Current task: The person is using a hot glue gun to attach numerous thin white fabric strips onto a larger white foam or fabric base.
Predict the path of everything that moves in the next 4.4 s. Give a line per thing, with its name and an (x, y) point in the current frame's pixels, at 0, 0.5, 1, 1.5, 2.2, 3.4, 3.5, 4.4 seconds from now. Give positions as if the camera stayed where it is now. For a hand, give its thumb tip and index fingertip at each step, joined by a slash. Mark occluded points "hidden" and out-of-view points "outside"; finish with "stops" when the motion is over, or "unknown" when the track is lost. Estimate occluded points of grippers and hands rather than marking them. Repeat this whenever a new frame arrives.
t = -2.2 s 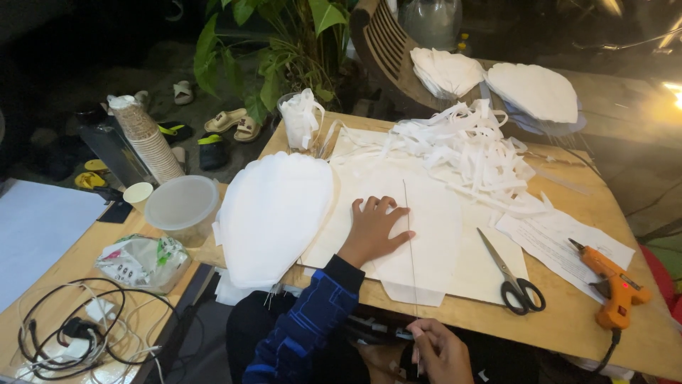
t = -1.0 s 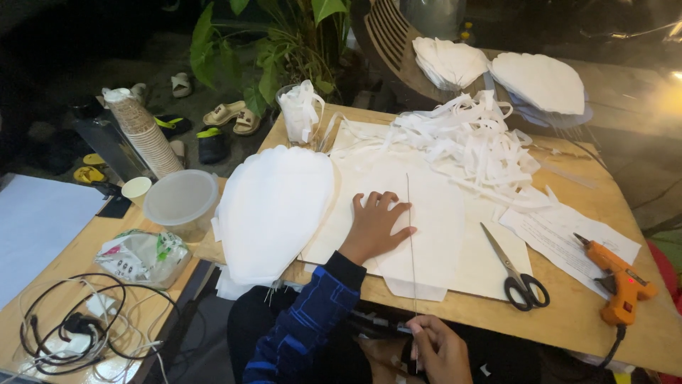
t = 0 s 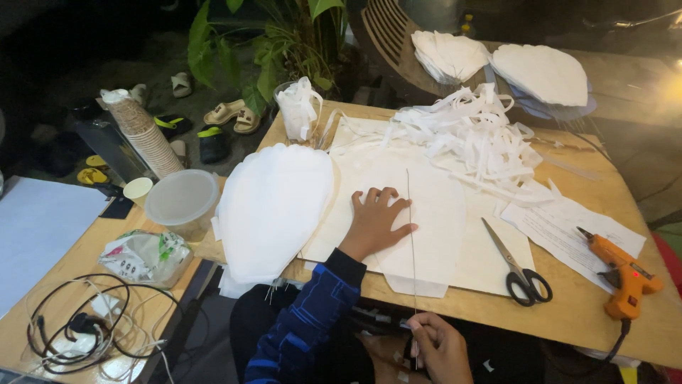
thin metal wire: (413, 263) (413, 265) (413, 265) (413, 264) (413, 265) (405, 246) stops
white petal-shaped fabric piece: (417, 231) (416, 232) (416, 232) (415, 231) (416, 232) (409, 215) stops
left hand: (415, 225)/(407, 203) (414, 226)/(407, 204) (413, 225)/(407, 205) (414, 225)/(407, 204) (413, 225)/(406, 205) (408, 207)/(404, 188) (407, 207)/(404, 188) (408, 216)/(404, 194)
right hand: (415, 324)/(408, 327) (430, 323)/(415, 324) (417, 340)/(413, 332) (411, 337)/(408, 335) (428, 334)/(416, 333) (436, 322)/(438, 306) (429, 301)/(431, 280) (403, 281)/(406, 258)

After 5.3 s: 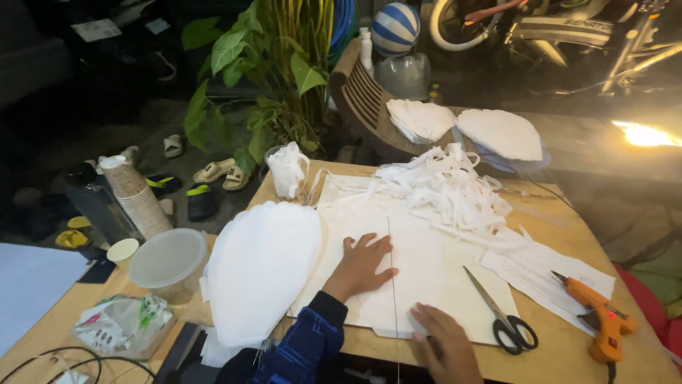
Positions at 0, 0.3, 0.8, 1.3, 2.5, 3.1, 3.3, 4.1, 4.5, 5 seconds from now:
right hand: (413, 338)/(413, 312) (470, 340)/(470, 317) (487, 350)/(491, 331) (423, 354)/(427, 364) (402, 374)/(402, 379) (402, 375)/(399, 381) (402, 375)/(400, 381) (404, 375)/(401, 382) (410, 375)/(406, 379) (588, 330)/(621, 366)

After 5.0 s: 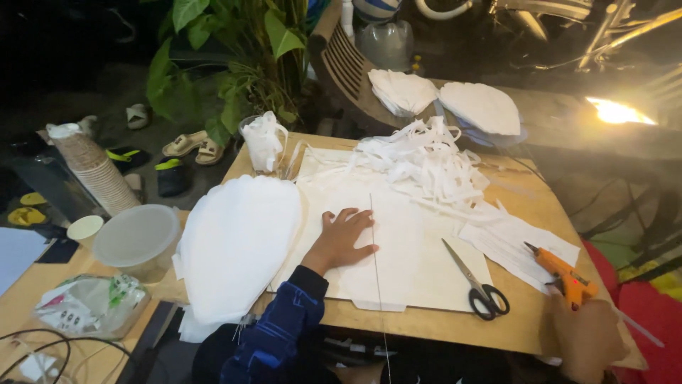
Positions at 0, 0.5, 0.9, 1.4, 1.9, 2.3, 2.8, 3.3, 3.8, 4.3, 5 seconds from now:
orange hot glue gun: (571, 282) (599, 268) (647, 258) (509, 183) (419, 189) (399, 184) stops
right hand: (554, 288)/(581, 318) (593, 284)/(605, 306) (625, 277)/(616, 280) (511, 215)/(519, 196) (423, 212)/(437, 192) (403, 205)/(415, 190) stops

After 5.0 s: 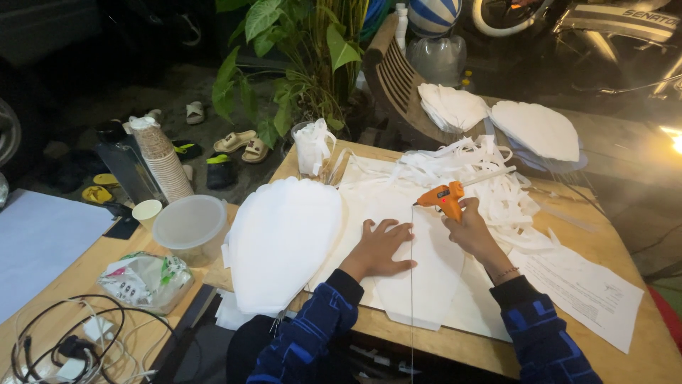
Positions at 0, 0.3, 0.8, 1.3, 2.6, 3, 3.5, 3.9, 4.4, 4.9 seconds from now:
thin metal wire: (412, 294) (413, 295) (413, 295) (412, 295) (416, 298) (417, 293) (421, 286) (419, 271) (418, 269) (418, 282)
orange hot glue gun: (445, 197) (442, 200) (444, 198) (447, 198) (667, 343) (642, 332) (653, 329) stops
thin white fabric strip: hidden hidden hidden hidden hidden hidden hidden (478, 145) (501, 124) (636, 134)
left hand: (418, 262)/(410, 239) (417, 262)/(410, 239) (417, 262)/(410, 240) (417, 261)/(411, 239) (417, 264)/(414, 233) (416, 260)/(415, 226) (420, 259)/(416, 220) (418, 261)/(415, 235) (415, 258)/(412, 229) (418, 254)/(414, 222)
right hand: (447, 219)/(460, 207) (446, 221)/(458, 208) (447, 218)/(460, 206) (449, 218)/(461, 208) (656, 361)/outside (626, 340)/(636, 379) (594, 204)/(606, 205) (483, 164)/(473, 146) (529, 104)/(530, 99) outside

